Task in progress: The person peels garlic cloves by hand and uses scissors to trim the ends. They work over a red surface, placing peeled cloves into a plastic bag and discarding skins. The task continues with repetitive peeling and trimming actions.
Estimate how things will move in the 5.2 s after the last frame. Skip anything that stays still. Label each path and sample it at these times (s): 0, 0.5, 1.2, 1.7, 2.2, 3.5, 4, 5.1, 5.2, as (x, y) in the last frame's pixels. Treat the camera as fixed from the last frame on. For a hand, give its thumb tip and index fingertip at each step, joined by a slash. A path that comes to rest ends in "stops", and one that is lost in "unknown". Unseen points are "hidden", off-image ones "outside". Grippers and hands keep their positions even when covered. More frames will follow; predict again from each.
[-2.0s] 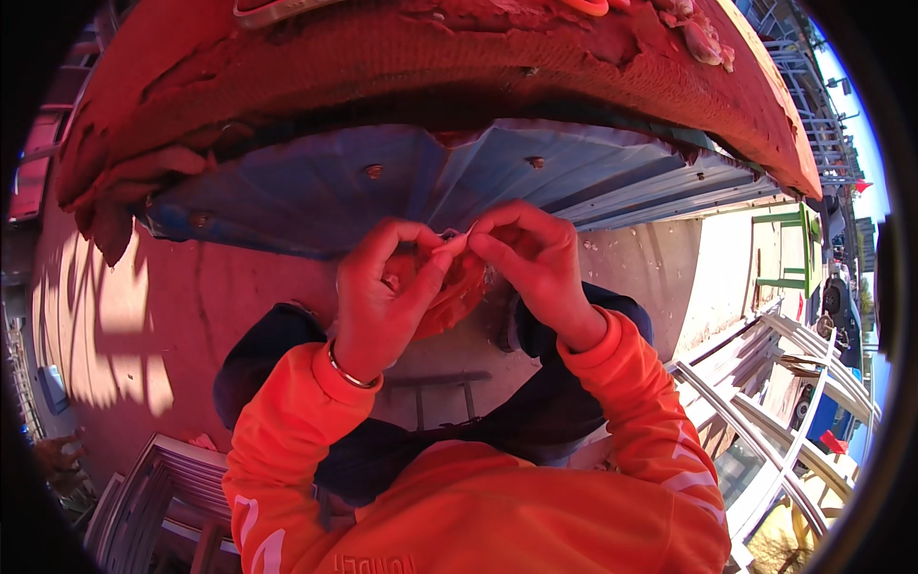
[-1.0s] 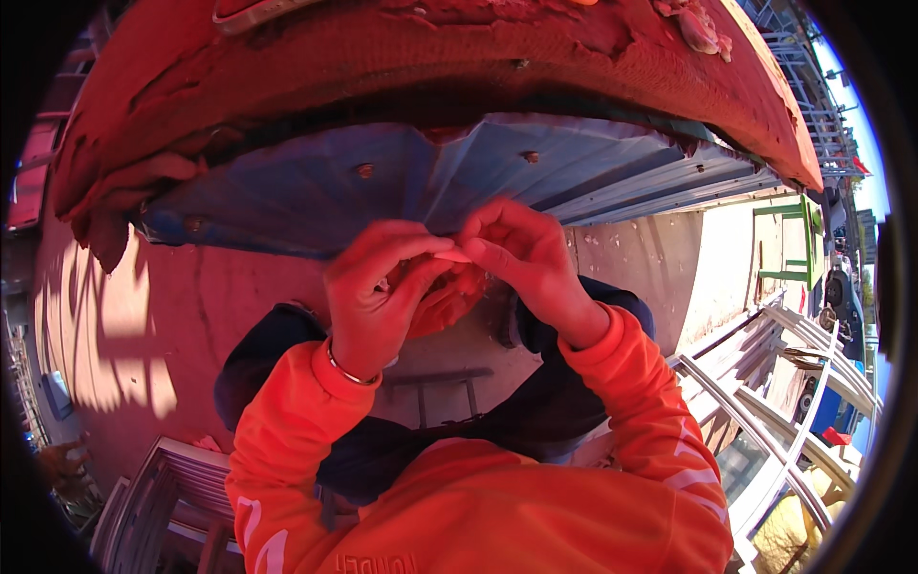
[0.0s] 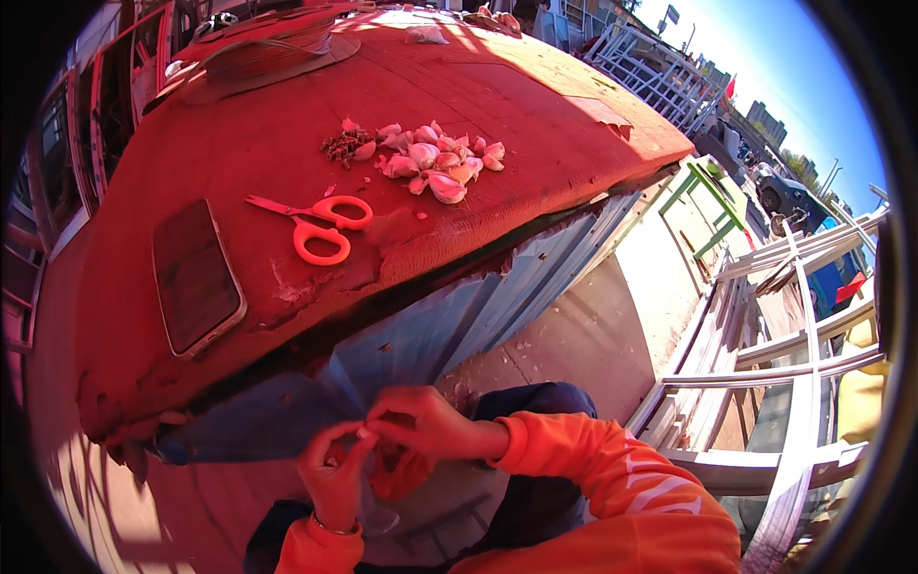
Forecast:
left hand: (369, 439)/(358, 427) (363, 439)/(354, 422) (364, 434)/(360, 420) (353, 430)/(350, 419) (363, 431)/(365, 425) (360, 434)/(367, 427) (366, 436)/(369, 427) stops

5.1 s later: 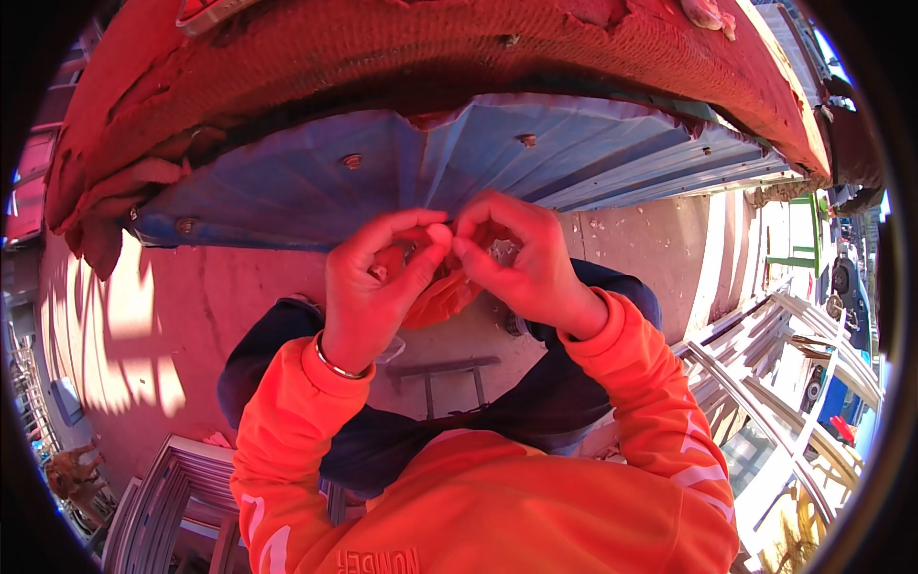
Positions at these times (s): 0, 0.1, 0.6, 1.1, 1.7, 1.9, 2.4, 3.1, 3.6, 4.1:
left hand: (440, 248)/(439, 219) (435, 255)/(436, 221) (439, 257)/(435, 228) (411, 233)/(425, 219) (429, 258)/(426, 237) (433, 252)/(431, 233) (410, 247)/(410, 236) (427, 249)/(415, 244) (446, 244)/(433, 241) (445, 252)/(443, 239)
right hand: (462, 248)/(463, 238) (469, 236)/(471, 229) (459, 240)/(459, 238) (460, 252)/(452, 234) (456, 252)/(460, 227) (460, 252)/(464, 229) (434, 240)/(442, 233) (449, 244)/(445, 235) (478, 230)/(466, 224) (473, 245)/(469, 237)

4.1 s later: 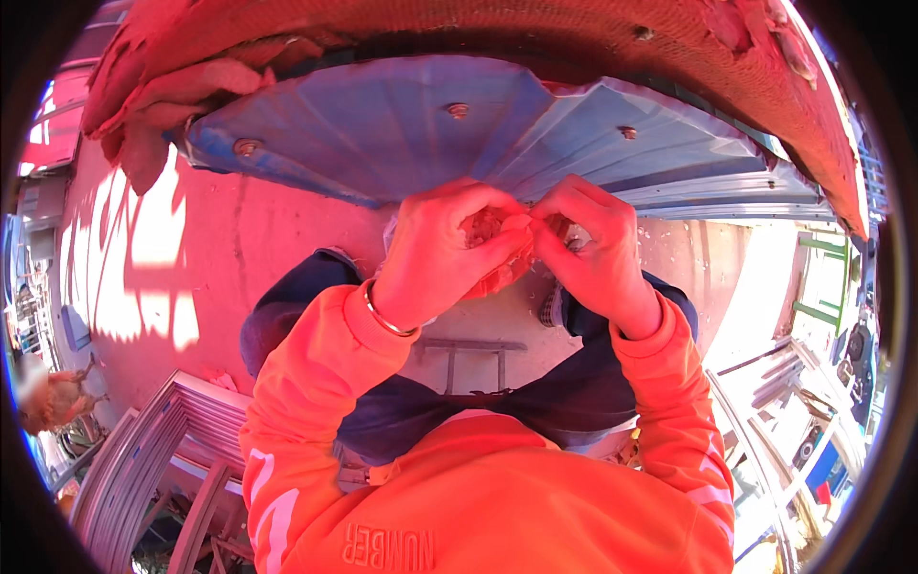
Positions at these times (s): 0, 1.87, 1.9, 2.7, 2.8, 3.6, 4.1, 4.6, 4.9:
garlic clove: (519, 221) (511, 211) (511, 211) (507, 216) (510, 215) (511, 217) (513, 213) (494, 203) (496, 200)
left hand: (514, 229)/(515, 216) (506, 214)/(510, 209) (506, 214)/(510, 209) (498, 223)/(497, 213) (503, 223)/(502, 213) (498, 219)/(497, 216) (505, 214)/(503, 208) (485, 197)/(492, 191) (485, 197)/(491, 186)
right hand: (542, 228)/(541, 220) (524, 228)/(529, 208) (524, 228)/(529, 208) (524, 230)/(526, 212) (525, 230)/(527, 212) (524, 236)/(529, 217) (529, 231)/(535, 220) (536, 245)/(541, 239) (555, 229)/(561, 226)

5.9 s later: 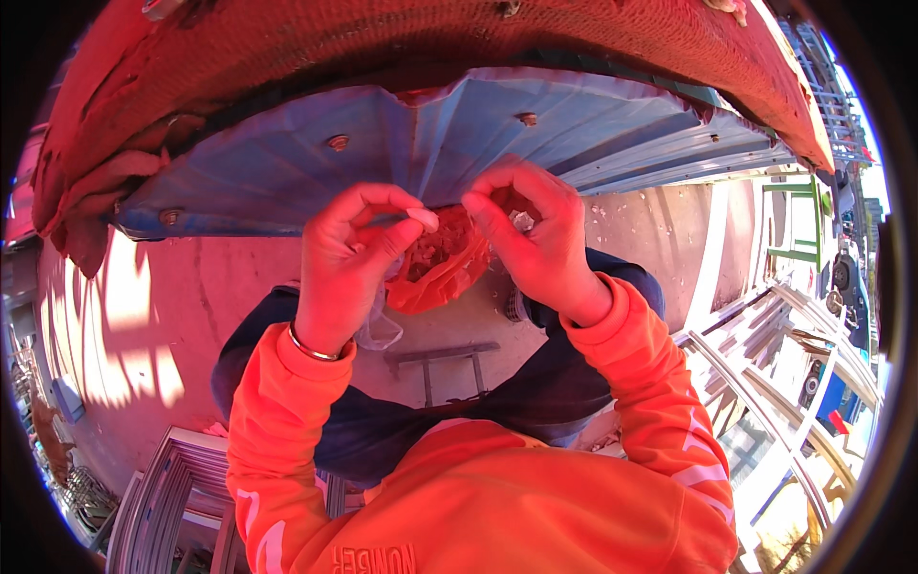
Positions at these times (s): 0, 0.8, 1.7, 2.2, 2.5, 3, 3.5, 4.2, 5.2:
left hand: (413, 223)/(412, 206) (404, 219)/(402, 199) (424, 232)/(427, 217) (420, 232)/(425, 218) (425, 227)/(427, 215) (407, 226)/(415, 216) (396, 219)/(404, 212) (391, 227)/(399, 205) (402, 213)/(412, 206)
right hand: (468, 205)/(477, 202) (460, 212)/(460, 205) (445, 243)/(449, 218) (447, 242)/(445, 218) (448, 242)/(447, 218) (444, 237)/(444, 216) (426, 242)/(436, 222) (423, 237)/(430, 219) (442, 242)/(446, 228)

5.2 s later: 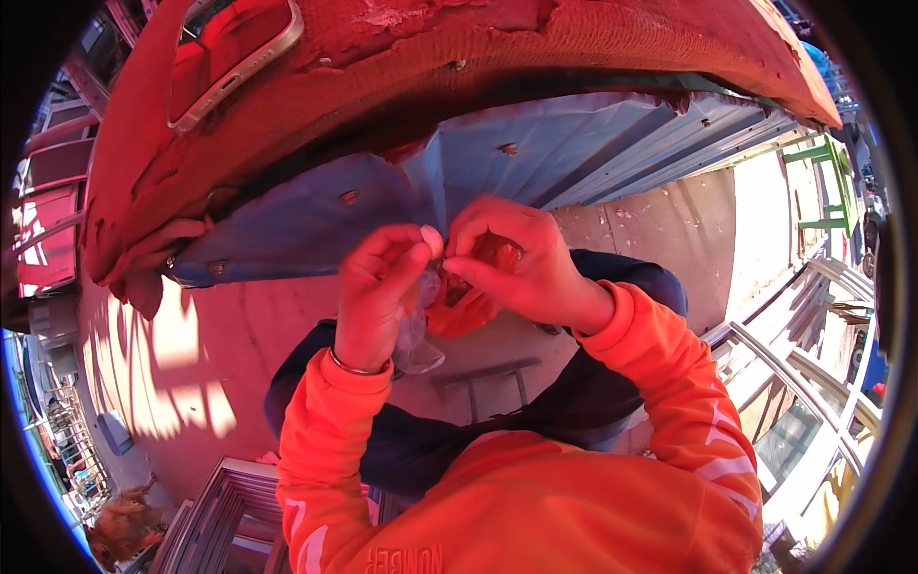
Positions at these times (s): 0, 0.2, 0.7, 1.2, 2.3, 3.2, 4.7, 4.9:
right hand: (456, 267)/(457, 254) (454, 269)/(458, 251) (453, 265)/(455, 248) (454, 253)/(462, 244) (466, 248)/(465, 236) (456, 259)/(460, 245) (457, 257)/(453, 243) (463, 253)/(459, 247)

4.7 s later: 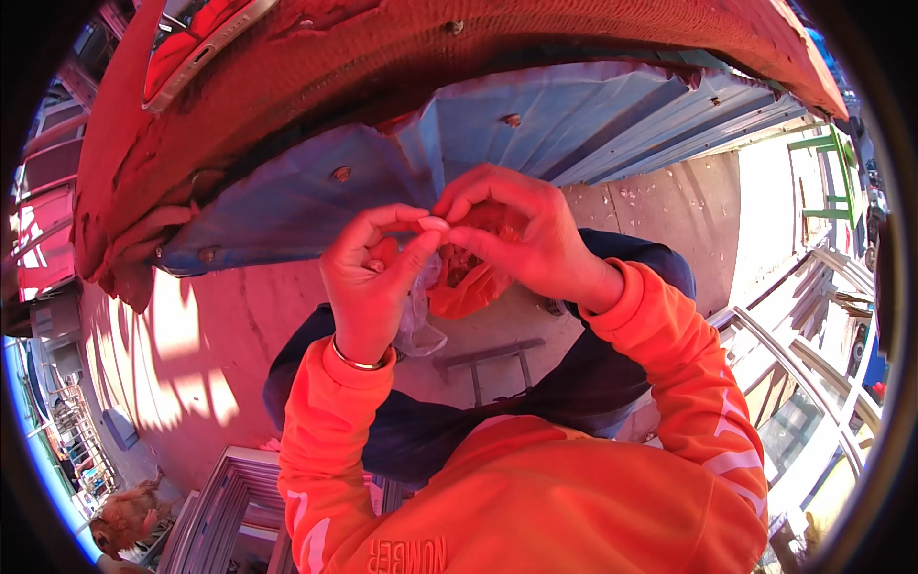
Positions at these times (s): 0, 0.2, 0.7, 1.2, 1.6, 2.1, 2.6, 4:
garlic clove: (433, 224) (432, 230) (435, 247) (435, 249) (436, 249) (434, 237) (442, 238) (434, 231)
left hand: (429, 236)/(419, 215) (428, 236)/(418, 215) (430, 245)/(430, 232) (431, 245)/(435, 233) (431, 245)/(435, 232) (433, 240)/(427, 227) (444, 249)/(432, 237) (430, 243)/(421, 232)
right hand: (458, 237)/(454, 222) (465, 232)/(460, 226) (461, 254)/(448, 236) (460, 258)/(452, 239) (461, 258)/(455, 244) (462, 239)/(462, 234) (458, 240)/(461, 235) (453, 240)/(471, 228)

